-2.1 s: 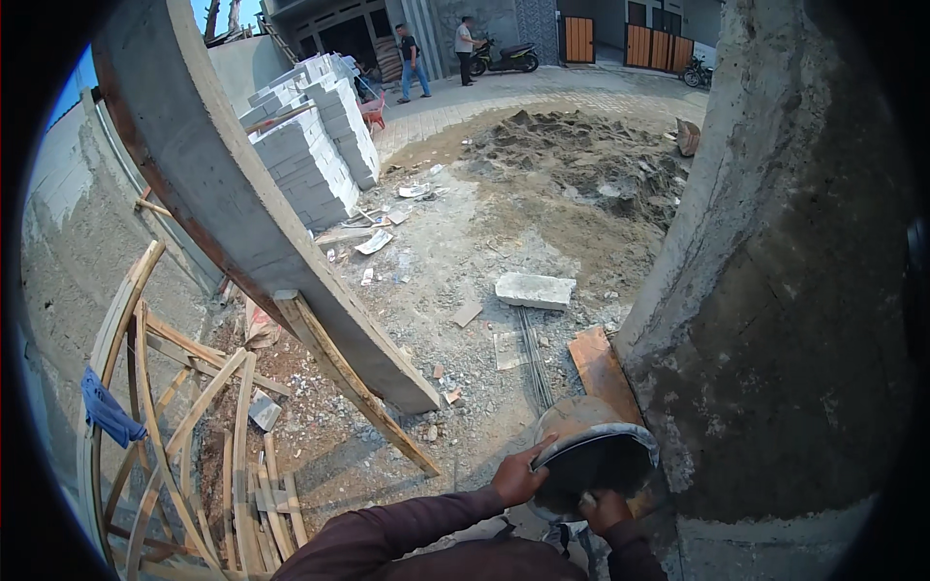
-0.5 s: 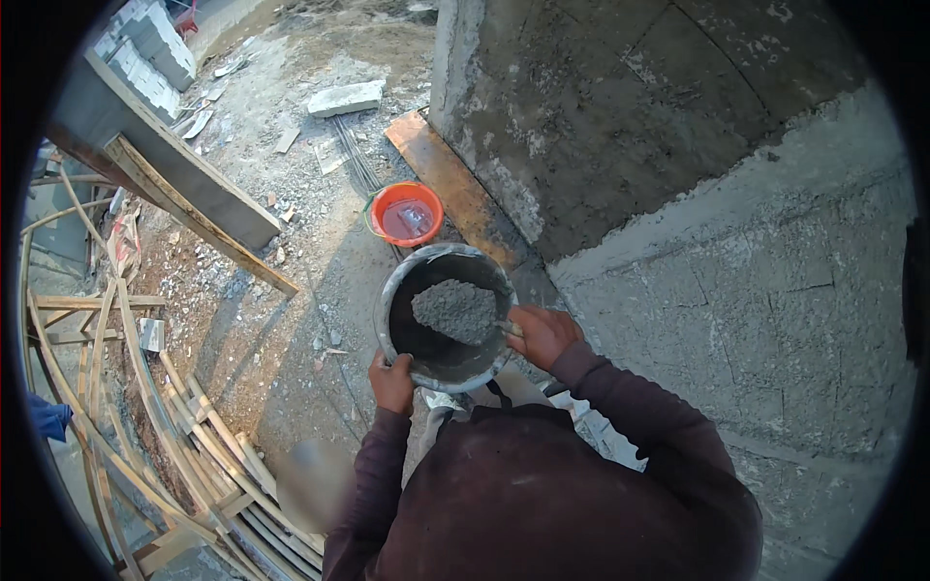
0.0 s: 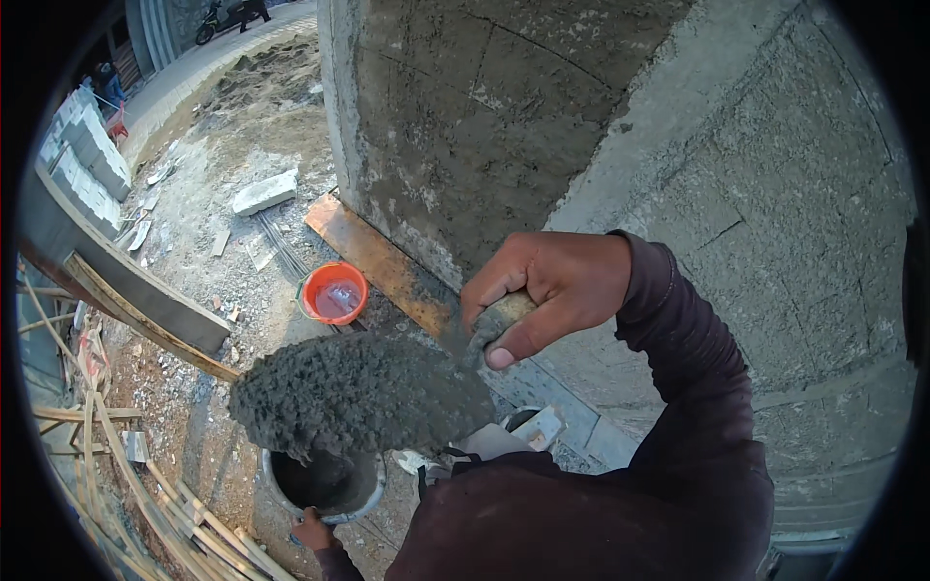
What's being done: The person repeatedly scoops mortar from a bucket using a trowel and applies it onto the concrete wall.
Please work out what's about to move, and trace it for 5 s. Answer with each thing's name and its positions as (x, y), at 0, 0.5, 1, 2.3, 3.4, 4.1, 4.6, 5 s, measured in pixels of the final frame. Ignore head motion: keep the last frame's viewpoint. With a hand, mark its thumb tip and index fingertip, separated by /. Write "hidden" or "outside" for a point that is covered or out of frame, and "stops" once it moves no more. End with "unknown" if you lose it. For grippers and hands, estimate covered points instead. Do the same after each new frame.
grey mortar-stained bucket with dark interior: (324, 476) (349, 441) (406, 380) (345, 259) (271, 193) (285, 209) (292, 185) (291, 182)
pointed trowel with wooden handle: (400, 378) (696, 133) (430, 353) (351, 335) hidden (427, 125) (280, 218) (318, 211)
left hand: (311, 508)/(304, 497) (333, 484)/(323, 470) (374, 421)/(371, 411) (299, 285)/(303, 253) (266, 214)/(267, 211) (248, 217)/(249, 222) (265, 169)/(277, 168) (261, 172)/(279, 162)
right hand: (495, 366)/(480, 338) (712, 136)/(688, 160) (443, 382)/(442, 366) (348, 316)/(341, 337) (127, 136)/(182, 186) (386, 154)/(418, 150) (261, 234)/(273, 237) (297, 222)/(313, 227)

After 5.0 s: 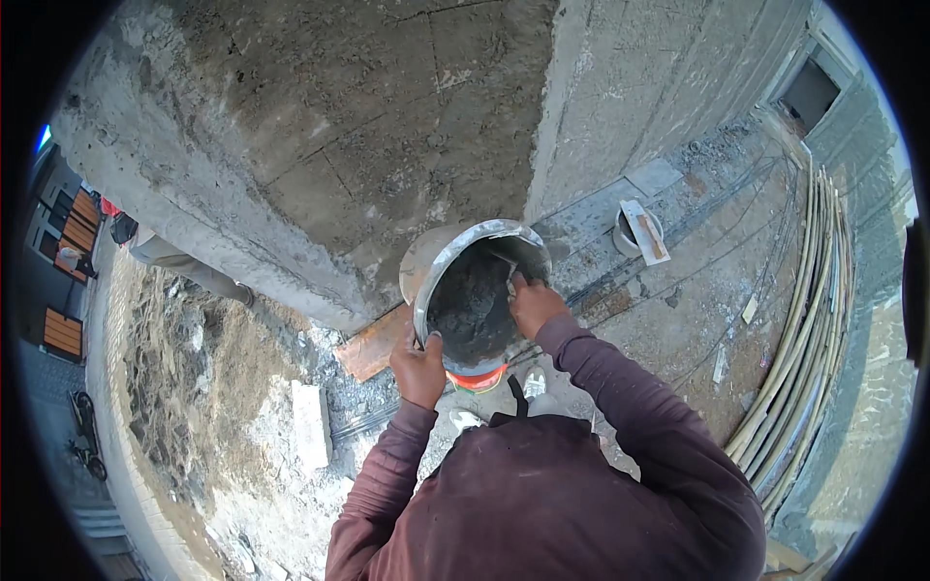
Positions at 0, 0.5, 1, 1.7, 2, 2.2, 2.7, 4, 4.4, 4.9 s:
grey mortar-stained bucket with dark interior: (475, 293) (491, 300) (442, 290) hidden hidden hidden (443, 268) (469, 291) (422, 273) hidden
pointed trowel with wooden handle: (507, 276) (489, 345) (497, 276) hidden hidden hidden hidden (470, 349) (467, 267) hidden
left hand: (435, 341)/(425, 315) (444, 344)/(432, 304) (400, 339)/(402, 326) (397, 301)/(394, 301) (395, 300)/(395, 303) (391, 312)/(394, 315) (422, 334)/(412, 337) (438, 351)/(420, 319) (391, 324)/(394, 315) (404, 306)/(396, 303)
right hand: (517, 300)/(520, 288) (500, 346)/(493, 357) (537, 297)/(496, 296) unknown

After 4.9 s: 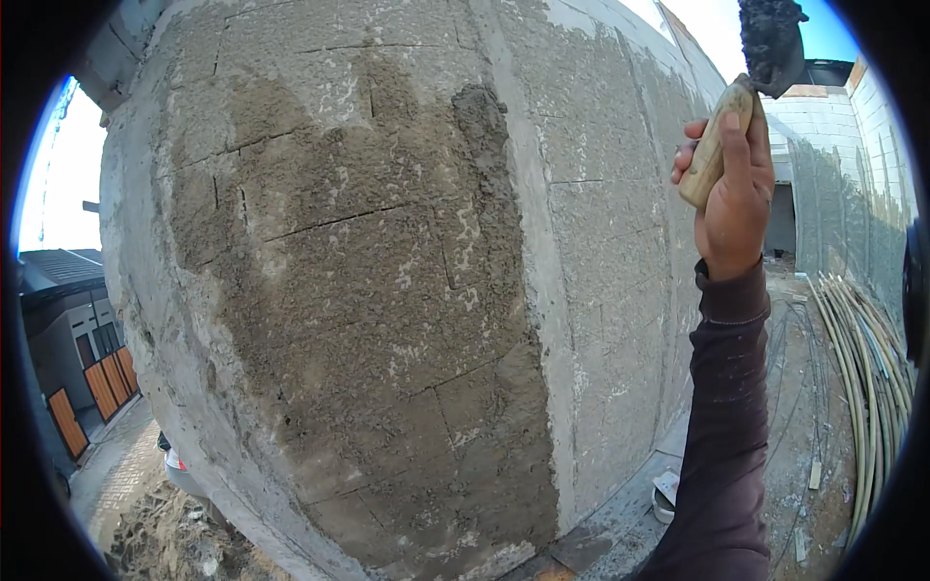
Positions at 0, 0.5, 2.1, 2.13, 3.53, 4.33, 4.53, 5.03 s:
pointed trowel with wooden handle: (750, 84) (637, 48) outside outside (687, 54) (395, 459) (525, 580) outside
left hand: outside outside outside outside outside/(399, 577) outside outside unknown
right hand: (734, 118)/(721, 89) (584, 57)/(637, 48) outside outside (647, 60)/(675, 45) (447, 471)/(425, 460) (565, 576)/(561, 573) outside

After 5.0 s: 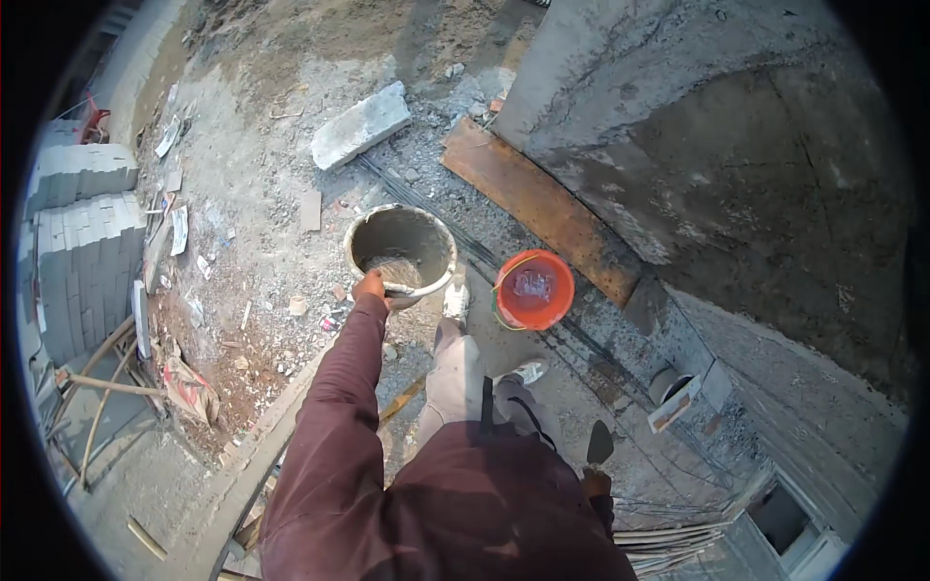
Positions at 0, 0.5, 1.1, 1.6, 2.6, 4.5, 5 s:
grey mortar-stained bucket with dark interior: (400, 254) (312, 118) (315, 132) stops
pointed trowel with wooden handle: (599, 447) (615, 384) (641, 442) (708, 433) (701, 420) hidden hidden
left hand: (374, 268)/(372, 275) (328, 159)/(324, 164) (583, 450)/(590, 437) (528, 449)/(540, 433) (547, 372)/(554, 363) (496, 326)/(493, 322) (635, 507)/(637, 499)
right hand: (581, 473)/(589, 472) (598, 424)/(598, 427) (610, 472)/(614, 465) (644, 461)/(641, 451) (648, 437)/(642, 433) unknown

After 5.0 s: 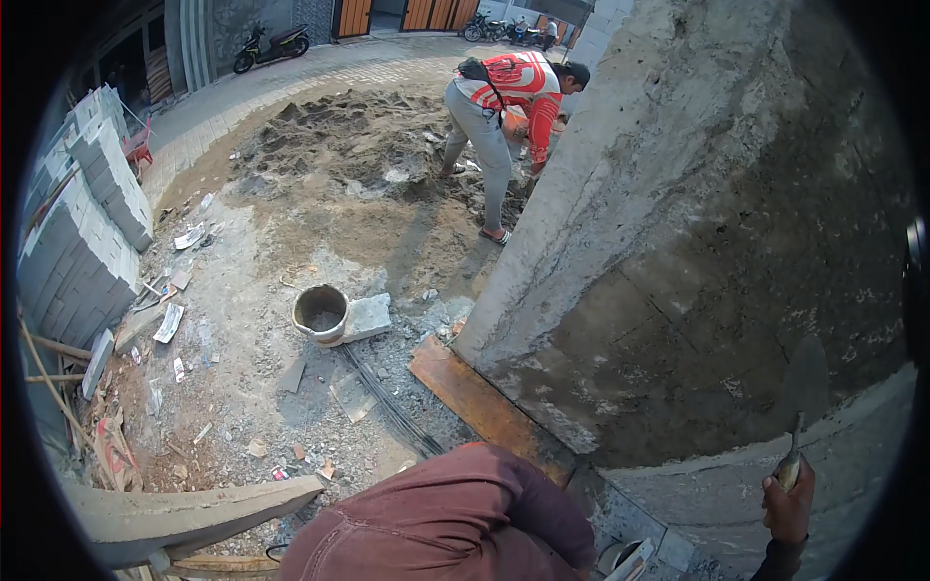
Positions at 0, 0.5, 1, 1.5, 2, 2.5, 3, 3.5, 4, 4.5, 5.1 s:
pointed trowel with wooden handle: (802, 399) (814, 397) (586, 516) (551, 499) (535, 507) (521, 526) outside outside (644, 576) (632, 549) outside
white plastering float with wooden handle: (636, 562) (636, 562) (636, 562) (636, 562) (636, 562) (636, 562) (636, 562) (636, 562) (632, 562) (651, 526) (650, 489)
left hand: outside outside (485, 502)/(477, 502) (457, 428)/(458, 430) (423, 496)/(411, 486) (411, 510)/(397, 508) (567, 499)/(562, 496) (477, 518)/(469, 516) (626, 575)/(615, 566) (659, 521)/(657, 516) (652, 495)/(663, 483)
right hand: (771, 482)/(781, 474) (780, 481)/(793, 476) (560, 557)/(571, 548) (532, 550)/(539, 544) (527, 530)/(527, 536) (517, 540)/(512, 549) outside outside (625, 574)/(623, 580) (631, 550)/(623, 547) outside

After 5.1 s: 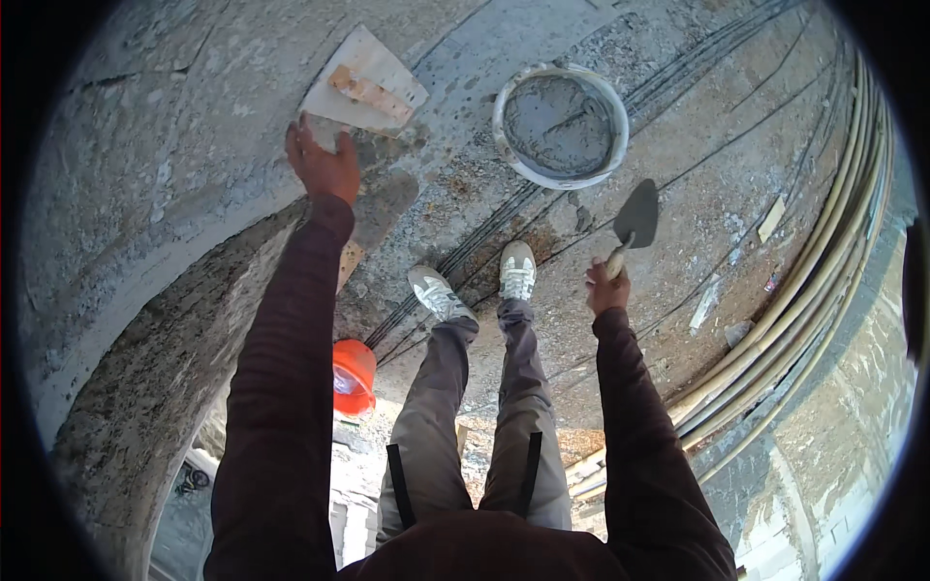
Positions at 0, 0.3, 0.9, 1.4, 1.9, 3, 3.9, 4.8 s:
pointed trowel with wooden handle: (634, 224) (697, 134) (633, 104) (425, 243) (352, 309) (386, 295) (356, 299) (409, 315)
white plastering float with wooden handle: (363, 87) (403, 82) stops
white-rimmed bucket of mortar: (559, 126) (594, 119) (547, 174) (410, 332) (358, 345) (385, 312) stops
left hand: (344, 133)/(303, 114) (413, 341)/(390, 329) (473, 454)/(470, 448) (460, 460)/(461, 456) (454, 455)/(458, 448) (539, 403)/(545, 406) stops
right hand: (596, 259)/(601, 263) (663, 144)/(660, 145) (595, 140)/(601, 144) (443, 295)/(456, 288) (379, 351)/(388, 337) (398, 298)/(394, 282) (368, 297)/(361, 283) (410, 322)/(428, 315)

